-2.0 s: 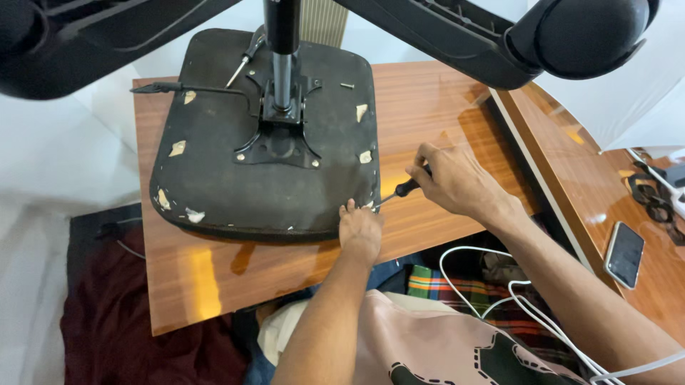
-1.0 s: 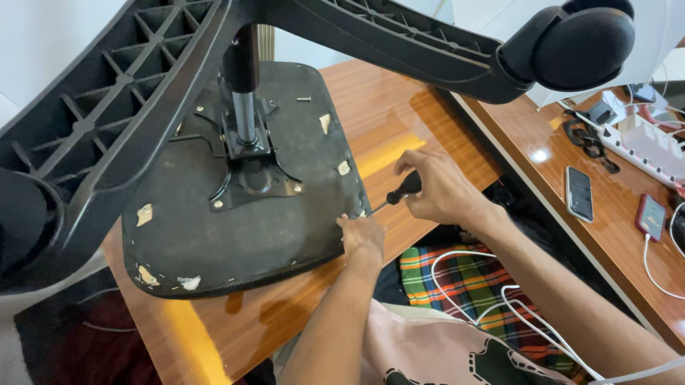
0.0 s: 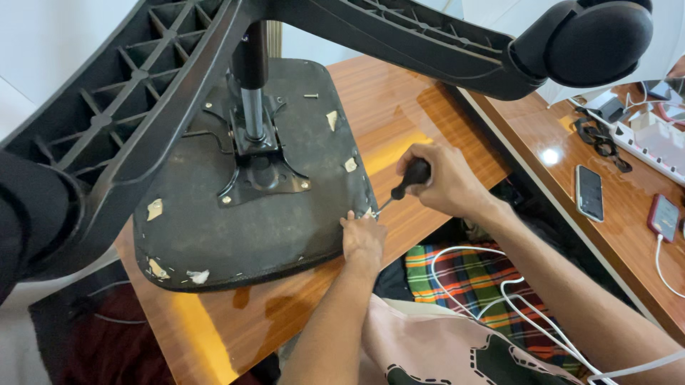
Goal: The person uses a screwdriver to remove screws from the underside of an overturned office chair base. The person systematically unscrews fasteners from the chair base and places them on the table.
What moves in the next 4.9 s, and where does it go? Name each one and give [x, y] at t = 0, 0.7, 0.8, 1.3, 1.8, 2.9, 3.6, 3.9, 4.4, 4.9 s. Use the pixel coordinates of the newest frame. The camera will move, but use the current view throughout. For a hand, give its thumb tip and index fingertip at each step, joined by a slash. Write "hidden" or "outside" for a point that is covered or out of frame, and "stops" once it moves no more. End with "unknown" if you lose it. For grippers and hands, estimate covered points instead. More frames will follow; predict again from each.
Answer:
left hand: [373, 242]/[372, 235] [369, 236]/[369, 229] [369, 234]/[369, 228] [369, 240]/[368, 233] [370, 242]/[369, 237] [369, 242]/[370, 236] [375, 238]/[373, 233] [374, 240]/[373, 233] [373, 240]/[372, 232] [381, 231]/[367, 228]
right hand: [412, 191]/[406, 172] [417, 189]/[408, 167] [410, 179]/[418, 166] [403, 176]/[417, 173] [390, 194]/[402, 171] [413, 191]/[405, 175] [415, 204]/[400, 193] [403, 179]/[421, 182] [403, 201]/[413, 173] [425, 204]/[415, 187]

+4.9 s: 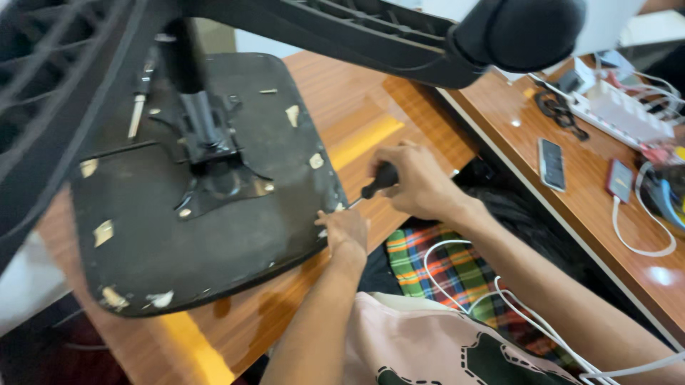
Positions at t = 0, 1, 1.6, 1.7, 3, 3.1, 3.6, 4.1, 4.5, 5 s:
black-handled screwdriver: [369, 190] [365, 190] [360, 191] [361, 190] [359, 186] [356, 186] stops
left hand: [356, 222]/[341, 220] [352, 236]/[348, 223] [340, 258]/[340, 220] [340, 257]/[340, 220] [342, 264]/[338, 224] [343, 261]/[338, 223] [343, 237]/[341, 212] [345, 229]/[342, 215] [349, 235]/[349, 224] [360, 223]/[342, 225]
right hand: [390, 192]/[378, 176] [380, 197]/[365, 181] [361, 188]/[368, 168] [365, 184]/[373, 162] [361, 174]/[375, 159] [365, 180]/[359, 159] [357, 186]/[357, 160] [358, 179]/[373, 163] [354, 181]/[370, 166] [352, 181]/[362, 167]

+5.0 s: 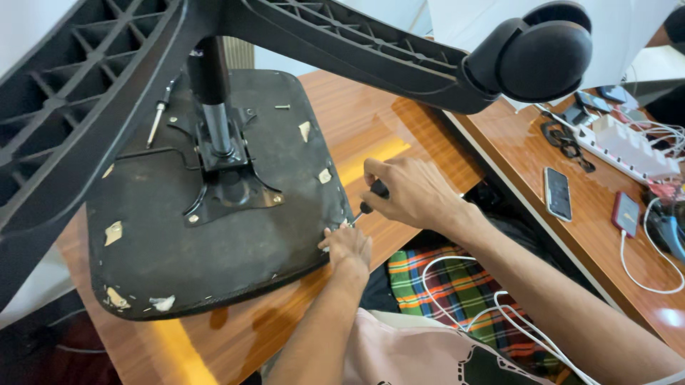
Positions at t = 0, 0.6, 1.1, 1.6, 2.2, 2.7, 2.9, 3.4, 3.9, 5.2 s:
left hand: [368, 238]/[350, 239] [359, 246]/[353, 237] [359, 244]/[352, 238] [369, 238]/[350, 238] [358, 247]/[354, 241] stops
right hand: [367, 196]/[377, 183] [377, 200]/[377, 174] [379, 193]/[388, 178] [372, 187]/[381, 178] [379, 195]/[368, 171] [375, 195]/[367, 167] [382, 186]/[397, 179] [378, 189]/[387, 173] [381, 192]/[374, 165] [374, 188]/[389, 173]

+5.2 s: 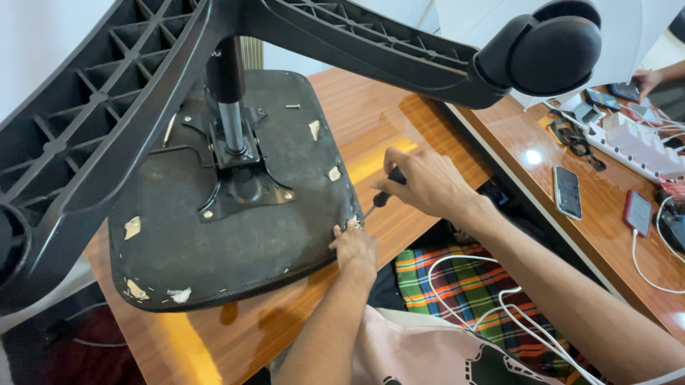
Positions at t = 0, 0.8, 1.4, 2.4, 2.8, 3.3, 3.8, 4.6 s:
black-handled screwdriver: [381, 199] [380, 199] [380, 191] [373, 192] [368, 189] [372, 190] [379, 188] [384, 191]
left hand: [367, 247]/[363, 236] [364, 248]/[362, 237] [365, 249]/[361, 241] [355, 249]/[355, 246] [342, 242]/[348, 226] [352, 250]/[353, 243] [355, 274]/[353, 223] [359, 270]/[364, 217]
right hand: [380, 186]/[395, 171] [382, 188]/[397, 173] [382, 179]/[392, 158] [374, 191]/[382, 160] [361, 194]/[375, 155] [365, 199]/[383, 158] [373, 197]/[388, 154] [373, 200]/[387, 162]

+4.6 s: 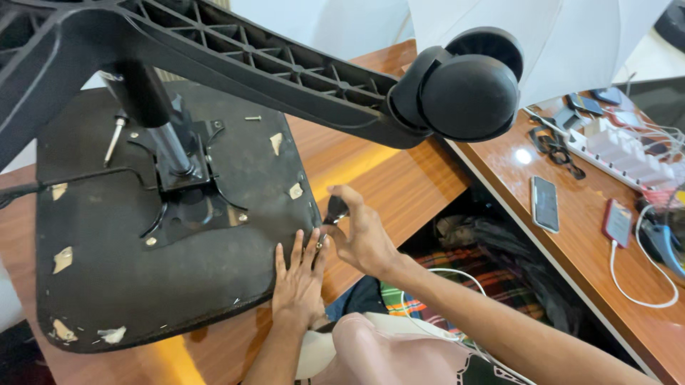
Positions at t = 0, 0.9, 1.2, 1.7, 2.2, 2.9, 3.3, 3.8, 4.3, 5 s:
black-handled screwdriver: [332, 218] [332, 216] [327, 216] [318, 220] [329, 218] [325, 219] [325, 217] [327, 218] [331, 217] [336, 221]
left hand: [316, 297]/[324, 239] [314, 297]/[323, 238] [314, 299]/[323, 237] [315, 304]/[324, 239] [314, 299]/[324, 240] [313, 297]/[325, 240] [317, 305]/[323, 242] [319, 301]/[324, 243] [320, 297]/[320, 245] [315, 281]/[320, 245]
right hand: [323, 226]/[332, 187] [323, 225]/[335, 185] [316, 230]/[328, 186] [314, 231]/[315, 192] [320, 226]/[329, 185] [321, 229]/[322, 191] [322, 232]/[326, 191] [321, 221]/[329, 177] [328, 222]/[339, 177] [337, 221]/[350, 186]

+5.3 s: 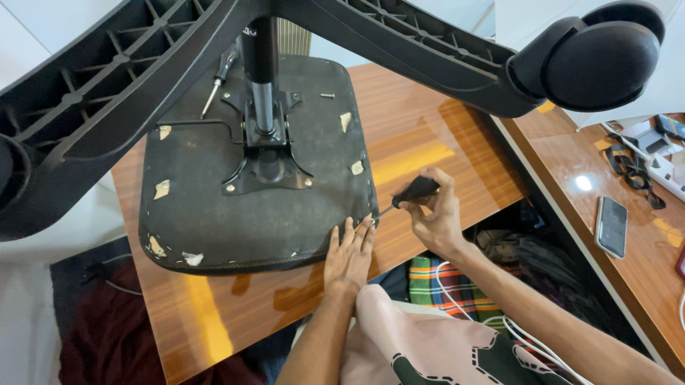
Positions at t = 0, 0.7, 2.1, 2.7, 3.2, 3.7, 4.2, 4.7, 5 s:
right hand: [406, 200]/[422, 172] [389, 199]/[407, 161] [387, 201]/[412, 160] [396, 200]/[422, 158] [388, 198]/[414, 157] [387, 197]/[414, 153] [386, 199]/[406, 159] [386, 197]/[407, 158] [384, 202]/[401, 161]

